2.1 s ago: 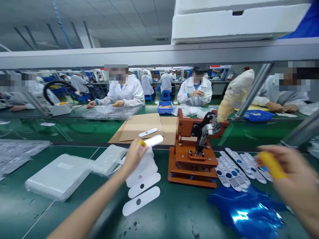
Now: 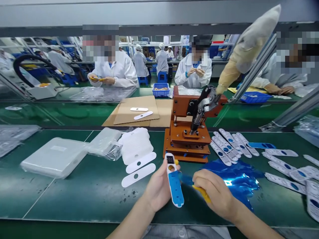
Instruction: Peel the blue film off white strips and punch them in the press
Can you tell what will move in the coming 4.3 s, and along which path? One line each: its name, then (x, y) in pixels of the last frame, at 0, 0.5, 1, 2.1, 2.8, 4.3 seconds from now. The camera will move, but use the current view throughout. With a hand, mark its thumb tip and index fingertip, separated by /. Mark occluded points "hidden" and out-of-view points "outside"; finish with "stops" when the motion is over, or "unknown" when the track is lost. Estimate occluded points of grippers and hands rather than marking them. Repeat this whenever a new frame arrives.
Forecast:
white strip with black display window: (174, 180) (168, 172) (190, 163) (186, 148) hidden hidden
blue protective film: (178, 184) (238, 181) hidden hidden hidden hidden
white oval cover strip with hole: (139, 175) (139, 175) (139, 175) (148, 170) (195, 149) (139, 108)
left hand: (170, 159)/(178, 166) (166, 172)/(164, 165) (165, 183)/(162, 167) (141, 169)/(142, 178) (168, 146)/(170, 140) (176, 155)/(179, 153)
right hand: (195, 188)/(191, 188) (248, 181)/(245, 174) (205, 171)/(202, 162) (200, 149)/(200, 143) (208, 154)/(207, 147) unknown

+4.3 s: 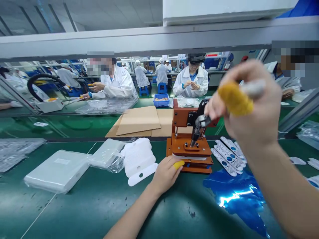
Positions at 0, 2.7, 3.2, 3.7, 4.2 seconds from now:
white strip with black display window: hidden (181, 200) (177, 182) (183, 185) (192, 158)
blue protective film: hidden (184, 202) (244, 195) hidden hidden
left hand: (179, 165)/(183, 162) (174, 175)/(185, 188) (171, 181)/(166, 168) (179, 189)/(172, 175) (143, 179)/(141, 176)

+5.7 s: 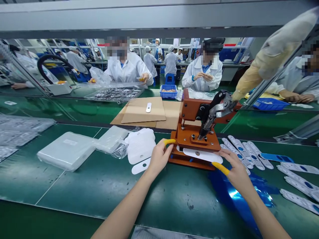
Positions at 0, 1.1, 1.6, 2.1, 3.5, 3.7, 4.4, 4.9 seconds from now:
press lever with padded handle: (272, 54) (272, 54) (280, 62) (267, 56) stops
white oval cover strip with hole: (202, 155) (195, 151) (195, 151) (172, 157) (155, 110) stops
white strip with black display window: hidden hidden hidden hidden (195, 174) (194, 175) (181, 178) (169, 167)
blue protective film: hidden hidden hidden hidden (195, 173) (195, 174) (185, 186) (249, 196)
left hand: (174, 146)/(177, 143) (157, 143)/(160, 141) (186, 160)/(190, 157) (164, 164)/(163, 159) (198, 174)/(195, 188) (199, 175)/(194, 189) (175, 157)/(184, 164) (162, 164)/(160, 156)
right hand: (215, 163)/(214, 155) (292, 91)/(285, 68) (262, 38)/(256, 59) (293, 113)/outside (205, 160)/(199, 159) (202, 168)/(204, 171) (200, 195)/(196, 198) (260, 194)/(257, 188)

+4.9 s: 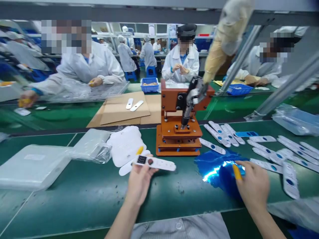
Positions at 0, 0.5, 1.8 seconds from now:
white strip with black display window: (156, 163) (178, 169) (180, 143)
white oval cover strip with hole: (131, 165) (131, 165) (171, 165)
left hand: (149, 161)/(146, 154) (166, 177)/(161, 160) (156, 149)/(158, 159)
right hand: (237, 168)/(235, 163) (192, 173)/(191, 162) (183, 176)/(182, 160)

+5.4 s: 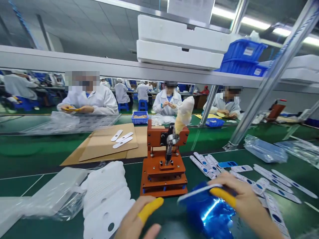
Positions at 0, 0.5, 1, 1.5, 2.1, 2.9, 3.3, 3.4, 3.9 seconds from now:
white strip with black display window: (199, 192) (185, 210) (168, 231) outside (141, 225) (169, 182) stops
blue protective film: hidden hidden (170, 232) outside (222, 212) hidden hidden hidden hidden
white oval cover strip with hole: (112, 224) (112, 224) (112, 224) (112, 224) (112, 224) (120, 236) (125, 231) (122, 228) (173, 199)

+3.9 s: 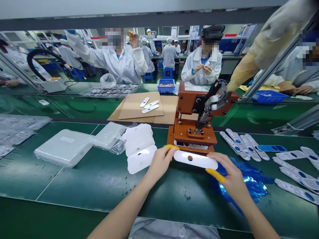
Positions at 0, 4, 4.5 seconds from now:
white strip with blue film: hidden (195, 167) (190, 171)
right hand: (208, 167)/(207, 157) (198, 162)/(197, 161) (200, 170)/(198, 169)

